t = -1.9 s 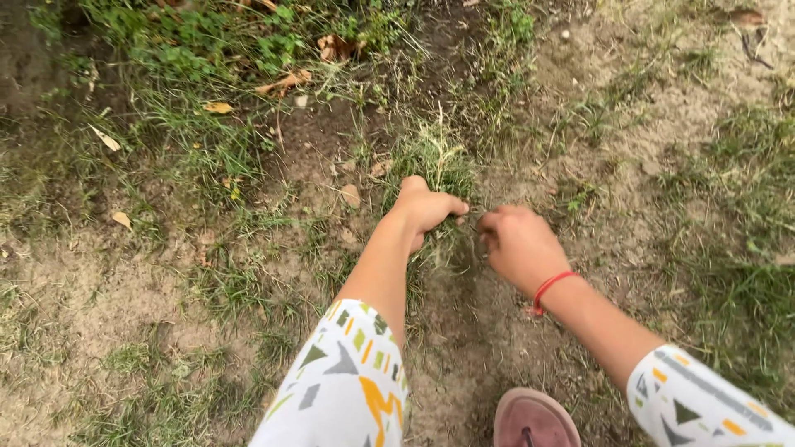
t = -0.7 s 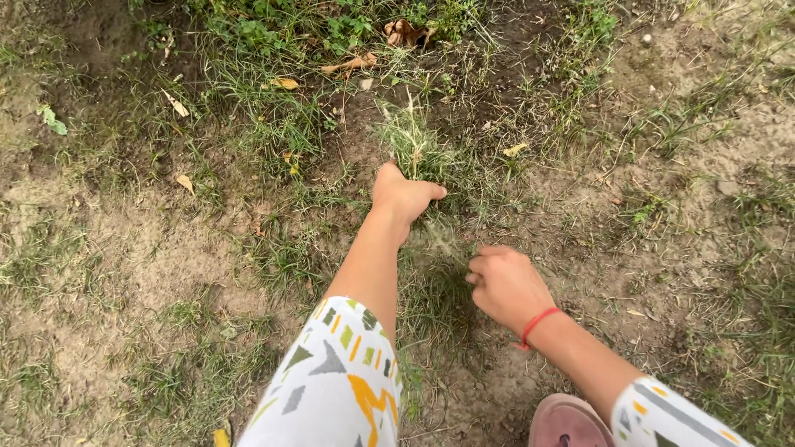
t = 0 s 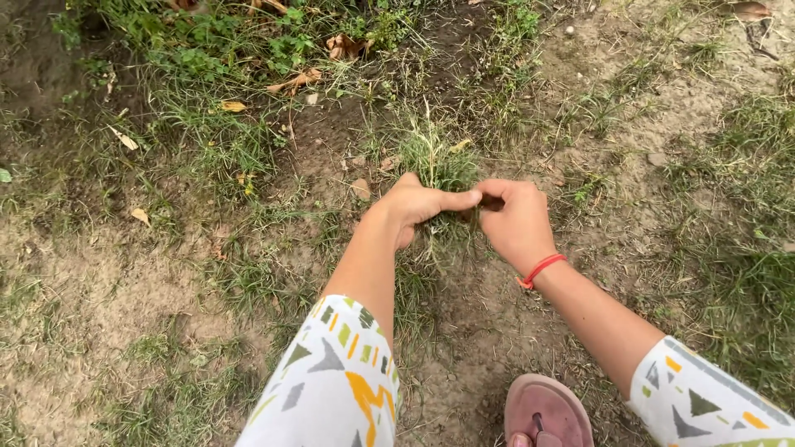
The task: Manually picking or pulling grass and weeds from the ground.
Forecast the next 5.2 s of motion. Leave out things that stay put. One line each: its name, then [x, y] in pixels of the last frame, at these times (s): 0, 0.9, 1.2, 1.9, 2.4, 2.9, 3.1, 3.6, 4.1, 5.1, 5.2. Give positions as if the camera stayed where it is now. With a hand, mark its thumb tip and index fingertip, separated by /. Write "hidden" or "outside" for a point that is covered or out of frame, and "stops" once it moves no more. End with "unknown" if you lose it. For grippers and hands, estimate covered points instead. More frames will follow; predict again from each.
bunch of grass and weeds: [432, 171] [391, 178] [389, 180] [426, 178] [393, 179] [381, 189] [377, 189] [378, 186] [412, 176] [389, 184] [388, 186]
left hand: [479, 199]/[431, 192] [412, 214]/[382, 192] [408, 216]/[381, 195] [468, 199]/[421, 195] [419, 222]/[386, 194] [408, 231]/[359, 196] [403, 230]/[355, 199] [404, 229]/[355, 196] [450, 191]/[400, 185] [409, 227]/[367, 198] [407, 232]/[367, 201]
right hand: [488, 207]/[473, 196] [434, 282]/[422, 280] [431, 278]/[428, 276] [478, 209]/[480, 194] [432, 265]/[425, 253] [412, 314]/[406, 313] [415, 312]/[405, 307] [433, 288]/[417, 292] [458, 225]/[454, 205] [440, 299]/[425, 288] [438, 345]/[417, 323]

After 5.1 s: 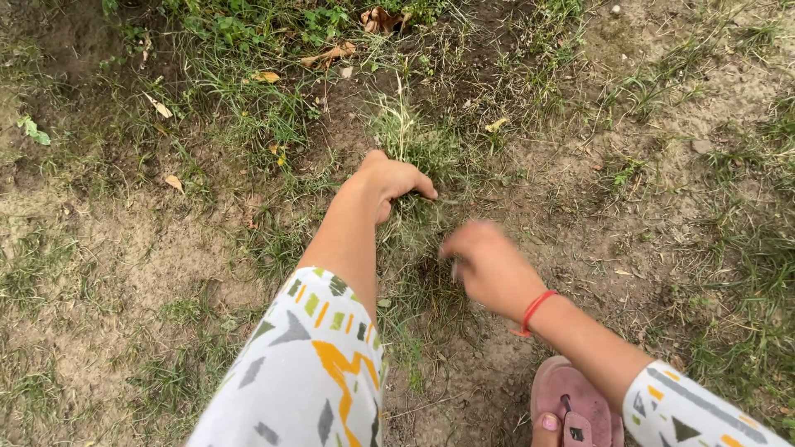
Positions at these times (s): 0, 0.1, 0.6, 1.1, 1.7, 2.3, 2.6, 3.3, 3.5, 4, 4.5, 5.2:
bunch of grass and weeds: [412, 151] [411, 154] [417, 159] [474, 151] [483, 155] [440, 131] [449, 127] [459, 71] [473, 64] [459, 103] [448, 111] [435, 109]
left hand: [431, 194]/[390, 167] [430, 199]/[390, 170] [433, 203]/[396, 170] [504, 193]/[458, 163] [525, 186]/[459, 163] [465, 160]/[430, 146] [470, 154]/[423, 127] [473, 103]/[440, 70] [487, 101]/[462, 70] [492, 121]/[436, 103] [479, 122]/[435, 124] [464, 119]/[428, 120]
right hand: [461, 268]/[447, 256] [459, 314]/[438, 292] [455, 306]/[449, 306] [535, 207]/[532, 210] [515, 204]/[507, 192] [494, 182]/[478, 168] [503, 170]/[490, 165] [511, 161]/[510, 164] [519, 185]/[511, 177] [523, 122]/[521, 120] [517, 148]/[513, 143] [499, 110]/[495, 109]

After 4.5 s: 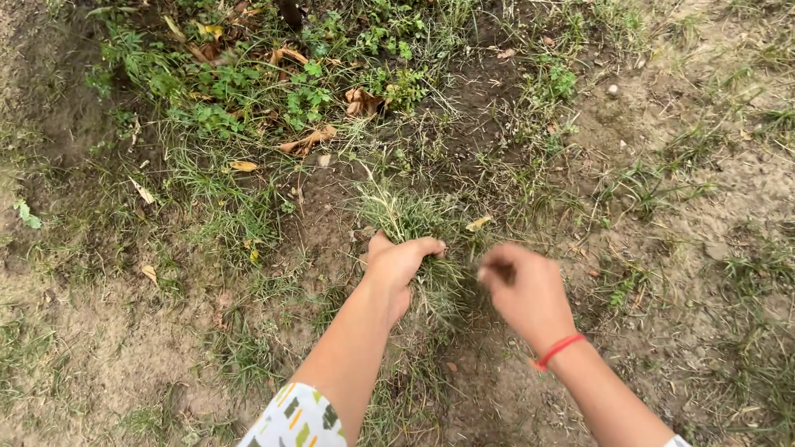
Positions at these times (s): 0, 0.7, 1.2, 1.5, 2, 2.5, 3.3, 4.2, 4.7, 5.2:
bunch of grass and weeds: [412, 228] [401, 224] [396, 216] [390, 207] [377, 211] [364, 217] [403, 223] [404, 218] [395, 218] [398, 220]
left hand: [442, 249]/[402, 235] [427, 241]/[397, 229] [421, 224]/[385, 226] [415, 226]/[373, 211] [406, 232]/[369, 219] [393, 239]/[356, 230] [428, 242]/[395, 222] [432, 243]/[410, 221] [426, 237]/[369, 223] [429, 237]/[382, 225]
right hand: [484, 272]/[482, 265] [467, 230]/[464, 228] [437, 236]/[430, 225] [475, 243]/[467, 237] [471, 283]/[473, 285] [460, 289]/[459, 289] [469, 255]/[461, 248] [510, 234]/[506, 220] [525, 233]/[526, 223] [484, 234]/[481, 242]

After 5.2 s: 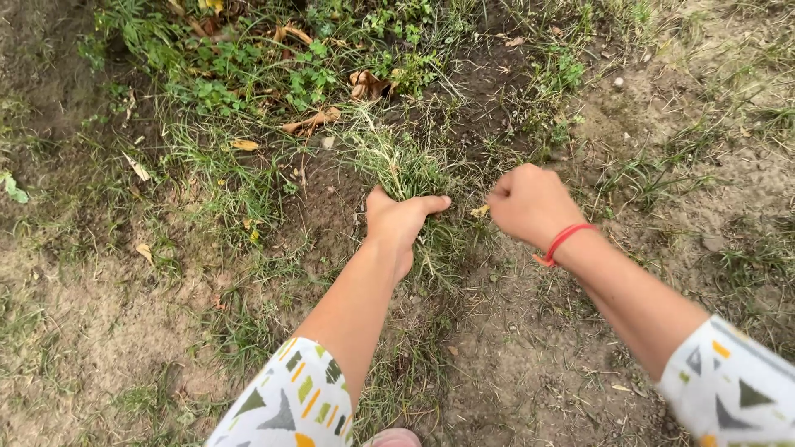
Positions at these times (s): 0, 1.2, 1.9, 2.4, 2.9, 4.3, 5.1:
bunch of grass and weeds: [414, 186] [407, 196] [417, 210] [420, 195] [430, 192] [408, 197] [402, 200]
left hand: [447, 202]/[396, 193] [435, 214]/[392, 203] [446, 240]/[397, 220] [444, 213]/[405, 199] [470, 205]/[413, 202] [438, 212]/[396, 204] [428, 221]/[376, 210]
right hand: [499, 202]/[495, 211] [474, 246]/[469, 231] [482, 256]/[472, 248] [490, 210]/[481, 199] [473, 207]/[465, 188] [490, 241]/[482, 229] [461, 249]/[458, 248]

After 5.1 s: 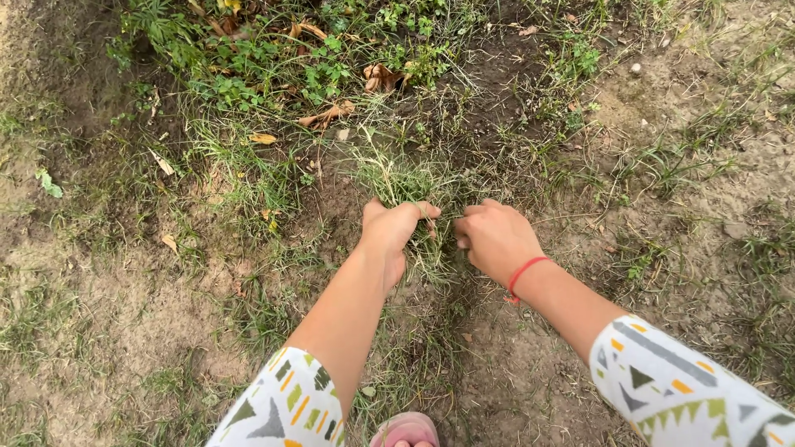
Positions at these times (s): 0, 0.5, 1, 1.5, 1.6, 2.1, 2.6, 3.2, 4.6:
bunch of grass and weeds: [410, 195] [418, 194] [436, 182] [436, 175] [443, 179] [441, 183] [424, 183] [425, 189] [441, 185]
left hand: [435, 216]/[384, 206] [443, 213]/[416, 197] [466, 188]/[418, 190] [468, 190]/[429, 186] [469, 196]/[428, 189] [470, 207]/[417, 189] [445, 205]/[408, 187] [446, 216]/[406, 194] [479, 188]/[445, 177]
right hand: [470, 244]/[468, 243] [486, 232]/[469, 228] [484, 201]/[472, 161] [485, 221]/[471, 193] [486, 218]/[472, 193] [480, 215]/[473, 197] [468, 237]/[466, 226] [469, 247]/[472, 236] [490, 196]/[480, 161]

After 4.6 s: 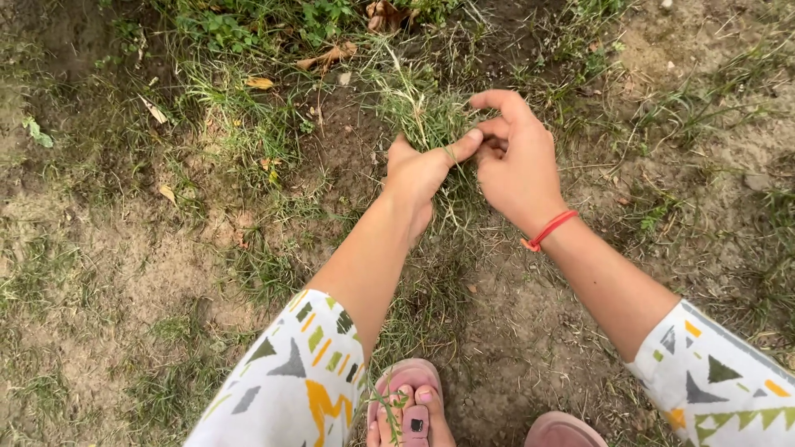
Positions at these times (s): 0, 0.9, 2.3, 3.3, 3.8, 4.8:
bunch of grass and weeds: [435, 134] [402, 133] [421, 131] [412, 141] [446, 139] [430, 148]
left hand: [476, 136]/[439, 126] [429, 146]/[397, 133] [461, 124]/[393, 143] [441, 172]/[373, 145] [476, 166]/[406, 142] [461, 173]/[392, 148]
right hand: [487, 145]/[477, 105] [460, 209]/[465, 197] [463, 148]/[456, 115] [510, 183]/[519, 176] [529, 150]/[521, 148] [483, 197]/[474, 160]

